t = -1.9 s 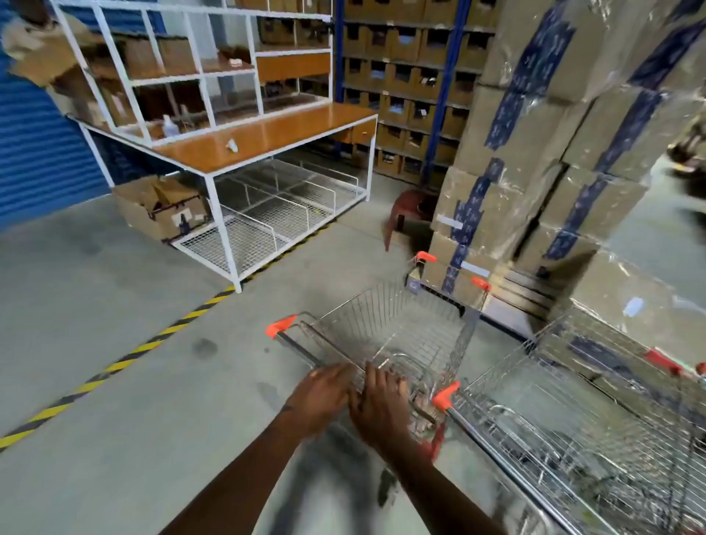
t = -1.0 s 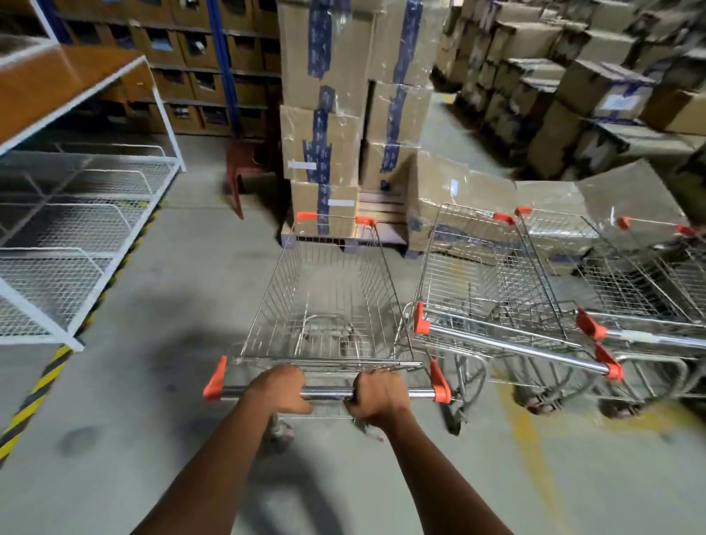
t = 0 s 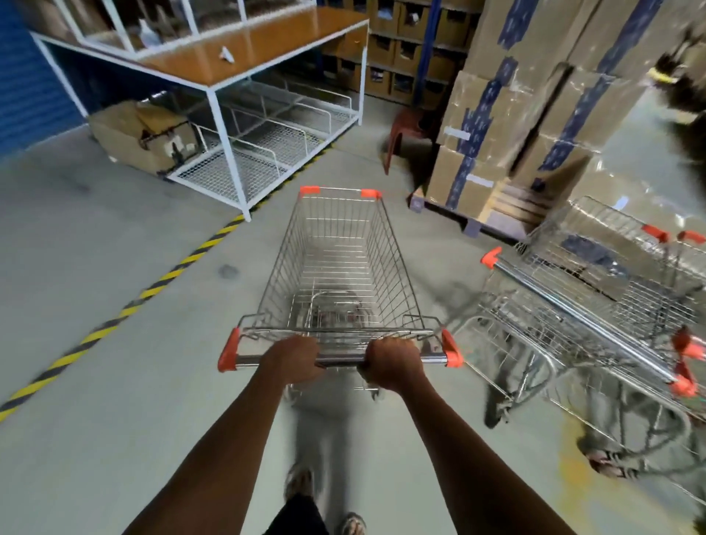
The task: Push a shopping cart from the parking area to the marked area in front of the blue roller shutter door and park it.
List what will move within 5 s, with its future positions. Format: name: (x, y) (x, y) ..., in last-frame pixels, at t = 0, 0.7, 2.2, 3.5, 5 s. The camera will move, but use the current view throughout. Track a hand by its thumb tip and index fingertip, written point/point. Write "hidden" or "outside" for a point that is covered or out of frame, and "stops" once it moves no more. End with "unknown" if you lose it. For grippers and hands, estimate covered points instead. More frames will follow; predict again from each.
wire shopping cart with two orange front corners: (338, 276) (220, 462) hidden hidden hidden
left hand: (324, 370)/(310, 365) outside/(247, 533) outside unknown
right hand: (361, 355)/(377, 356) (305, 506)/(324, 476) outside unknown

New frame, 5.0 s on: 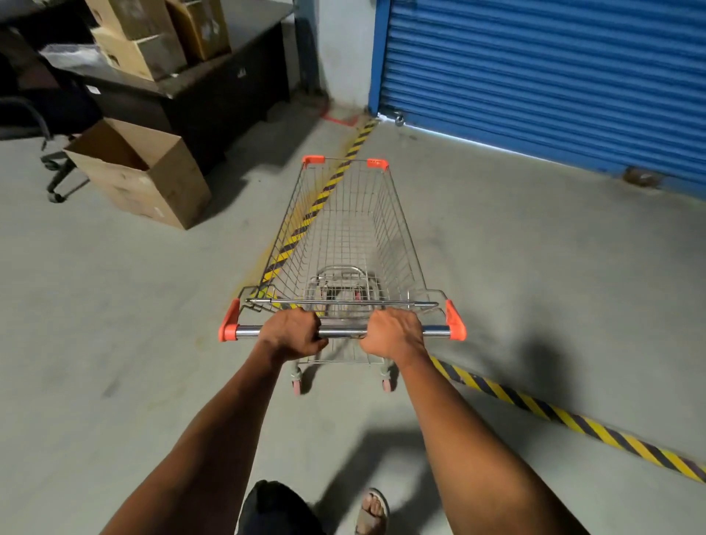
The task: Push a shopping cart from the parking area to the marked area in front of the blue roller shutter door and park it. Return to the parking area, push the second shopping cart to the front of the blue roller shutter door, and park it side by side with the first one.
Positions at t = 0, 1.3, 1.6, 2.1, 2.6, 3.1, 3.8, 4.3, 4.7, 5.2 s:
wire shopping cart with two orange front corners: (344, 248) (317, 116) (319, 114) (324, 113) (322, 114) (319, 124) hidden hidden hidden hidden
left hand: (327, 335)/(310, 332) (299, 186)/(291, 186) (300, 183)/(291, 183) (299, 182)/(292, 180) (300, 182)/(298, 179) (384, 183)/(390, 180) outside unknown
right hand: (364, 335)/(379, 332) (323, 195)/(336, 198) (324, 192)/(337, 194) (325, 192)/(336, 194) (323, 190)/(335, 192) (392, 223)/(402, 210) outside unknown

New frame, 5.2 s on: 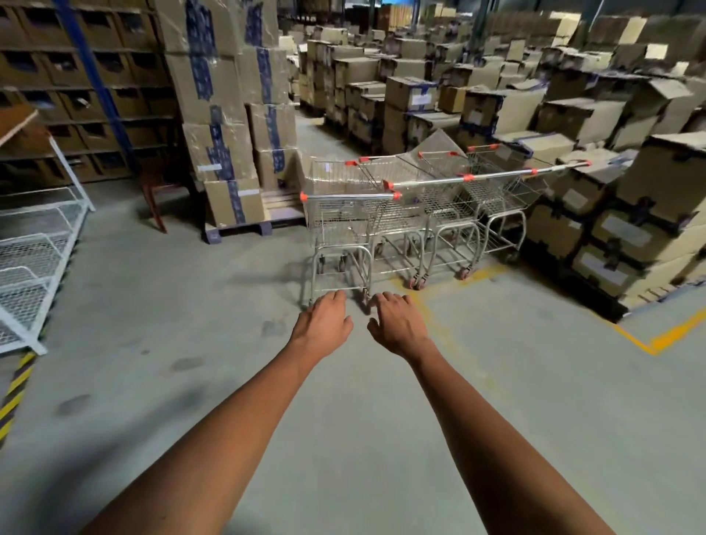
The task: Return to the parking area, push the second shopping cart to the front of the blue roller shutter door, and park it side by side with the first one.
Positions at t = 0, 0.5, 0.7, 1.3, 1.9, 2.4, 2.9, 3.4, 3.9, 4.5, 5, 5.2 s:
wire shopping cart with orange front right corner: (344, 215) (344, 215) (344, 215) (332, 210) (331, 221) (330, 224) (330, 234) (313, 252) (308, 291) (370, 378) (491, 454) (540, 468)
left hand: (349, 316)/(342, 300) (356, 222)/(350, 215) (353, 196)/(350, 189) (357, 190)/(353, 180) (348, 202)/(341, 202) (350, 209)/(344, 209) (357, 221)/(351, 222) (376, 239)/(369, 241) (426, 258)/(419, 264) (524, 297)/(525, 303) (591, 308)/(597, 319) (612, 310)/(626, 314)
right hand: (374, 320)/(376, 306) (373, 227)/(373, 219) (371, 202)/(371, 196) (366, 193)/(368, 186) (363, 198)/(365, 202) (367, 204)/(371, 207) (375, 217)/(379, 220) (390, 230)/(393, 232) (428, 245)/(432, 241) (509, 282)/(498, 281) (566, 296)/(558, 295) (583, 300)/(576, 301)

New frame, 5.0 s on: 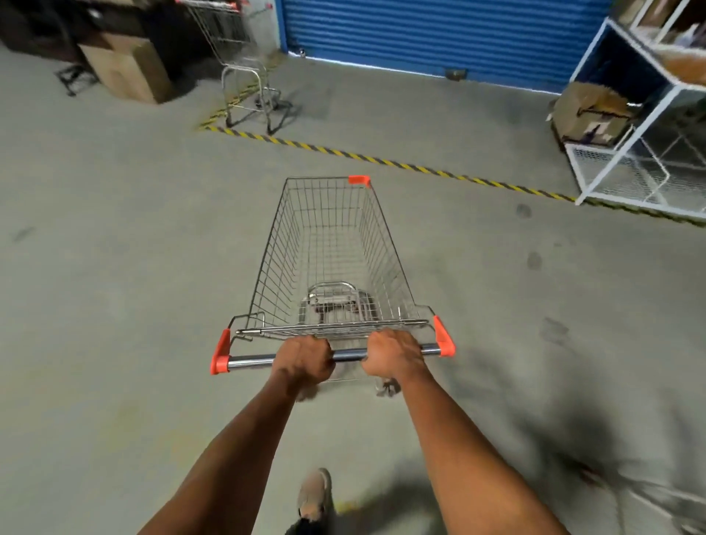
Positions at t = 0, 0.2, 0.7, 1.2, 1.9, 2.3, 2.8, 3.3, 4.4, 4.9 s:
wire shopping cart with orange front right corner: (331, 268) (296, 294) (231, 292) (186, 217) (199, 108) (202, 72) (201, 37) (223, 13) outside outside
left hand: (332, 356)/(319, 354) (308, 381)/(290, 388) (258, 389)/(242, 392) (225, 307)/(207, 309) (213, 181)/(203, 182) (216, 133)/(209, 137) (212, 94)/(206, 97) (227, 61)/(223, 65) (248, 28)/(246, 32) (262, 21)/(259, 24)
right hand: (367, 361)/(375, 357) (346, 380)/(352, 374) (299, 381)/(304, 373) (256, 302)/(265, 298) (236, 181)/(243, 182) (236, 136)/(242, 138) (227, 94)/(232, 97) (239, 64)/(245, 66) (258, 30)/(263, 34) (271, 24)/(277, 28)

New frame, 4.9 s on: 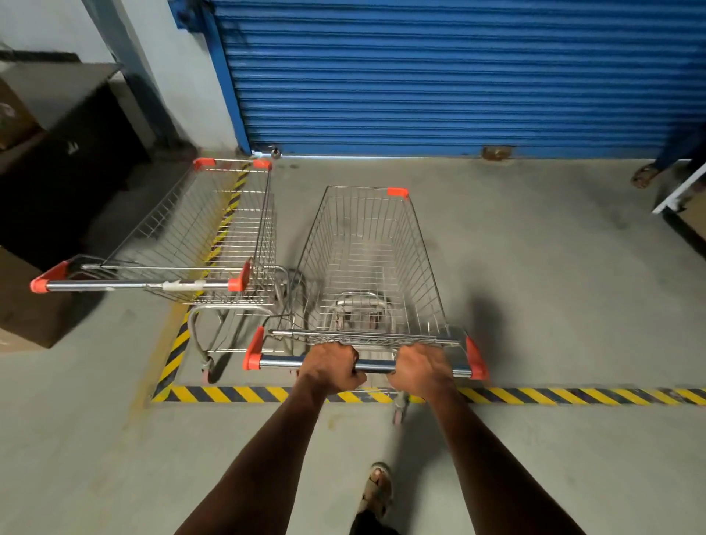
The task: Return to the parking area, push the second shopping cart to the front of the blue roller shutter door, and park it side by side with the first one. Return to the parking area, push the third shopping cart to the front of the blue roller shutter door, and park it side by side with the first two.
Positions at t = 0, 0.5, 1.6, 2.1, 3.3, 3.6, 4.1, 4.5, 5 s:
wire shopping cart with orange front right corner: (364, 276) (375, 227) (371, 211) (366, 206) (352, 240) (352, 240) hidden hidden hidden
left hand: (362, 370)/(345, 365) (367, 312)/(350, 311) (362, 293)/(347, 294) (361, 287)/(346, 288) (512, 349)/(514, 338) outside unknown
right hand: (393, 372)/(405, 367) (392, 312)/(398, 309) (386, 295)/(392, 294) (384, 289)/(391, 288) (519, 342)/(536, 332) outside unknown

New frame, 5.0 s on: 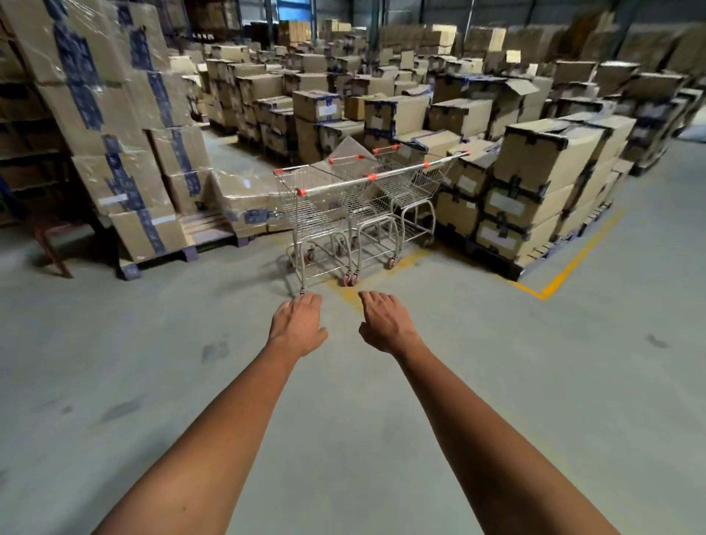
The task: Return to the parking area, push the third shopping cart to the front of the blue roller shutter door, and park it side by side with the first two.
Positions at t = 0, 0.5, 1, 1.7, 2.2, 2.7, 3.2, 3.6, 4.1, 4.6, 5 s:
wire shopping cart with orange front left corner: (320, 207) (320, 207) (320, 207) (323, 162) (323, 169) (326, 169) (328, 177) (335, 190) (361, 208) (414, 234) (450, 253)
left hand: (324, 329)/(318, 302) (344, 223)/(338, 204) (340, 189)/(334, 177) (328, 184)/(322, 172) (332, 189)/(327, 190) (331, 192)/(325, 193) (339, 204)/(332, 206) (353, 219)/(346, 224) (392, 236)/(383, 241) (452, 256)/(449, 264) (488, 269)/(488, 279)
right hand: (367, 323)/(365, 301) (371, 224)/(374, 214) (356, 180)/(356, 175) (345, 175)/(346, 170) (346, 191)/(350, 189) (348, 187)/(352, 188) (350, 197)/(357, 196) (365, 211)/(369, 211) (394, 223)/(395, 223) (449, 240)/(440, 241) (474, 253)/(465, 251)

